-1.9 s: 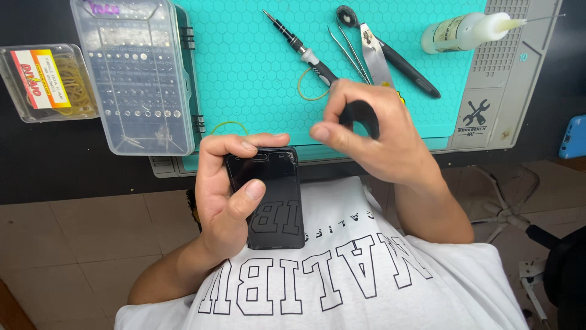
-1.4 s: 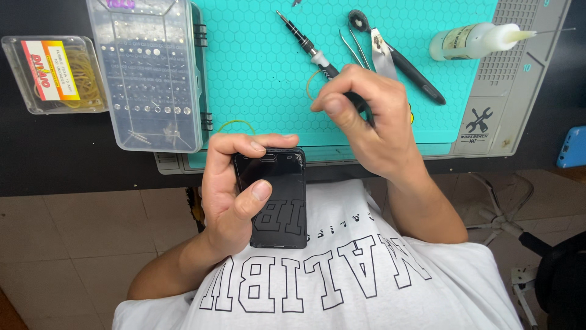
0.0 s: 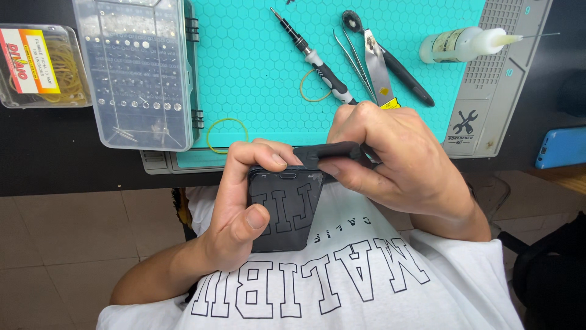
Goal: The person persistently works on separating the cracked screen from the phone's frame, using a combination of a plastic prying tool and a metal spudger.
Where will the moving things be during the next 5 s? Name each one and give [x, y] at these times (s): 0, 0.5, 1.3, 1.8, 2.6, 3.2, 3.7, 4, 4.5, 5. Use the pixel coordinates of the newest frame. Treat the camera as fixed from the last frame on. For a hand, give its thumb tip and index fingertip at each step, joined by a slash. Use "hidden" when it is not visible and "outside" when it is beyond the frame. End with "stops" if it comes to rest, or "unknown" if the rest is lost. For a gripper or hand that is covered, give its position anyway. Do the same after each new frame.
black smartphone with cracked screen: [284, 208] [285, 207] [285, 208] [285, 208] [290, 208] [295, 209] [301, 208] [299, 209] [295, 207] [293, 206]
black plastic pry card: [328, 153] [323, 150] [320, 160] [325, 163] [323, 164] [339, 173] [337, 184] stops
left hand: [260, 214]/[276, 172] [266, 210]/[279, 169] [264, 207]/[278, 168] [265, 207]/[278, 169] [285, 209]/[280, 177] [292, 207]/[286, 173] [300, 208]/[297, 172] [296, 210]/[295, 171] [292, 207]/[290, 169] [288, 205]/[283, 167]
right hand: [324, 163]/[343, 154] [322, 165]/[349, 157] [330, 163]/[352, 164] [329, 164]/[350, 168] [327, 173]/[350, 174] [340, 178]/[366, 177] [356, 191]/[368, 184] [357, 194]/[368, 178] [334, 183]/[362, 180] [328, 177]/[358, 186]

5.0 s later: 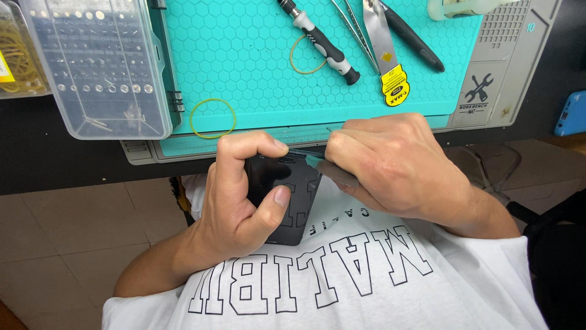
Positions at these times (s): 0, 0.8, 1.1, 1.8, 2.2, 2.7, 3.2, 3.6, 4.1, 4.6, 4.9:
black smartphone with cracked screen: [286, 193] [280, 196] [278, 195] [273, 199] [268, 198] [264, 194] [264, 193] [265, 190] [263, 191] stops
black plastic pry card: [331, 169] [338, 160] [338, 167] [329, 164] [317, 160] [296, 165] [300, 157] [302, 154] [296, 157] [314, 145] [324, 154]
left hand: [280, 192]/[273, 152] [272, 193]/[263, 153] [271, 192]/[262, 151] [260, 191]/[249, 155] [281, 217]/[245, 158] [300, 206]/[256, 163] [296, 215]/[250, 156] [296, 217]/[254, 157] [291, 209]/[248, 159] [272, 183]/[253, 157] [275, 183]/[251, 158]
right hand: [324, 159]/[356, 168] [325, 179]/[339, 179] [322, 176]/[334, 179] [312, 189]/[315, 202] [303, 189]/[313, 204] [290, 199]/[303, 199] [290, 187]/[302, 185] [291, 182]/[304, 183] [287, 186]/[297, 183] [297, 167]/[321, 169] [298, 175]/[322, 177]

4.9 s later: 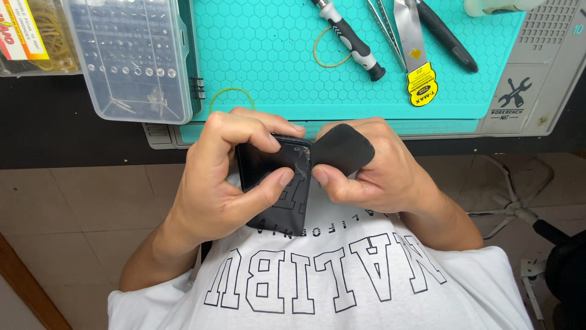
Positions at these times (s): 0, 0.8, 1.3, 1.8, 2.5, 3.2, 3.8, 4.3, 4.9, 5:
black smartphone with cracked screen: [276, 184] [278, 184] [277, 203] [285, 201] [295, 217] [291, 177] [296, 166] [299, 168] [298, 172] [296, 173]
black plastic pry card: [342, 150] [350, 160] [351, 164] [355, 176] [369, 193] [360, 131] [352, 132] [334, 153] [378, 74] [338, 49]
left hand: [291, 176]/[268, 149] [220, 151]/[280, 133] [227, 220]/[296, 174] [235, 229]/[306, 166] [262, 268]/[307, 178] [247, 144]/[299, 139] [321, 181]/[269, 130] [325, 207]/[285, 139] [317, 203]/[271, 134] [313, 204]/[267, 133]
right hand: [314, 171]/[339, 174] [315, 178]/[335, 185] [328, 184]/[332, 172] [337, 190]/[331, 175] [345, 203]/[349, 193] [333, 150]/[344, 137] [326, 154]/[343, 136] [313, 178]/[332, 159] [394, 90]/[427, 45] [385, 96]/outside

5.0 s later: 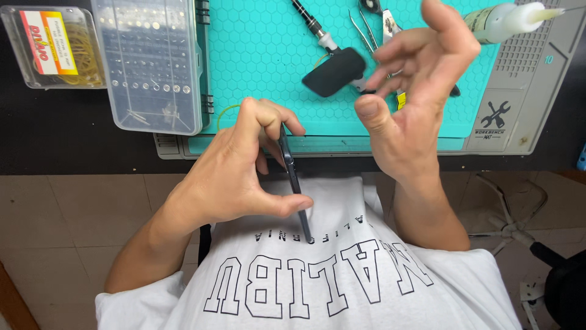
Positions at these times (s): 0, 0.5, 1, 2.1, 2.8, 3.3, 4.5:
black smartphone with cracked screen: [295, 181] [310, 208] [311, 205] [291, 189] [237, 126] [239, 129] [259, 118]
black plastic pry card: [333, 72] [320, 66] stops
metal spudger with yellow handle: [396, 57] [396, 57] [396, 57] [396, 57] [394, 57] [394, 66] [463, 51]
curved metal tweezers: [364, 33] [364, 33] [364, 33] [364, 33] [372, 37] [379, 46] [371, 64]
left hand: [310, 210]/[269, 144] [321, 236]/[300, 155] [319, 234]/[301, 153] [248, 159]/[316, 163] [202, 189]/[245, 92] [170, 151]/[180, 69] [282, 161]/[206, 97]
right hand: [373, 111]/[427, 16] [318, 192]/[314, 162] [319, 183]/[319, 160] [400, 90]/[419, 75] [405, 80]/[410, 57] [415, 82]/[426, 51] [437, 94]/[459, 83]

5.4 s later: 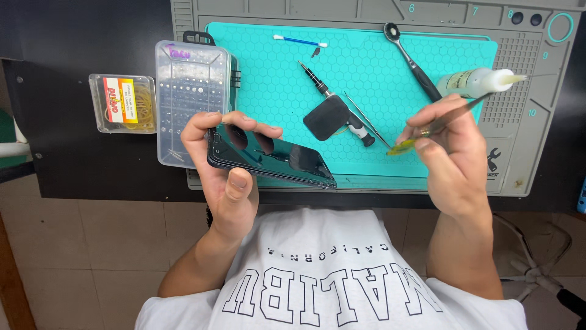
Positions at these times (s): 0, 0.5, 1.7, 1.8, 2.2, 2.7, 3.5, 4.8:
black smartphone with cracked screen: [270, 157] [276, 161] [293, 166] [294, 166] [291, 161] [294, 174] [303, 169] [308, 165]
metal spudger with yellow handle: [438, 124] [364, 159] [344, 216] [347, 212] [354, 183] [305, 212] hidden hidden
left hand: [240, 177]/[220, 126] [289, 191]/[231, 153] [305, 214]/[254, 179] [301, 214]/[256, 179] [304, 197]/[251, 172] [302, 215]/[256, 196] [320, 202]/[270, 197] [327, 186]/[274, 192]
right hand: [422, 143]/[415, 128] [367, 173]/[328, 163] [309, 200]/[315, 189] [307, 199]/[313, 187] [333, 207]/[331, 154] [323, 206]/[313, 208] [343, 183]/[335, 200] [339, 170]/[349, 194]

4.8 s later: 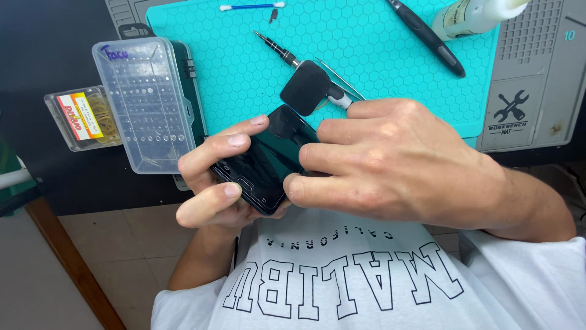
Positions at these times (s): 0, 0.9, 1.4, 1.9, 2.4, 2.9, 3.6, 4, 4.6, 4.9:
black smartphone with cracked screen: [268, 159] [264, 155] [271, 155] [275, 151] [275, 147] [277, 146] [273, 147] [275, 146] [255, 138] [243, 140]
left hand: [296, 179]/[230, 198] [277, 177]/[225, 187] [290, 179]/[229, 187] [288, 199]/[226, 183] [283, 197]/[221, 176] [284, 189]/[221, 170] [283, 188]/[218, 173] [301, 176]/[224, 171] [273, 164]/[193, 135] [263, 162]/[172, 101]
right hand: [308, 159]/[322, 184] [292, 177]/[319, 188] [300, 178]/[319, 182] [315, 163]/[330, 179] [335, 134]/[351, 166] [333, 129]/[367, 161] [329, 137]/[370, 157] [329, 133]/[366, 155] [332, 144]/[340, 143] [323, 152]/[332, 148]

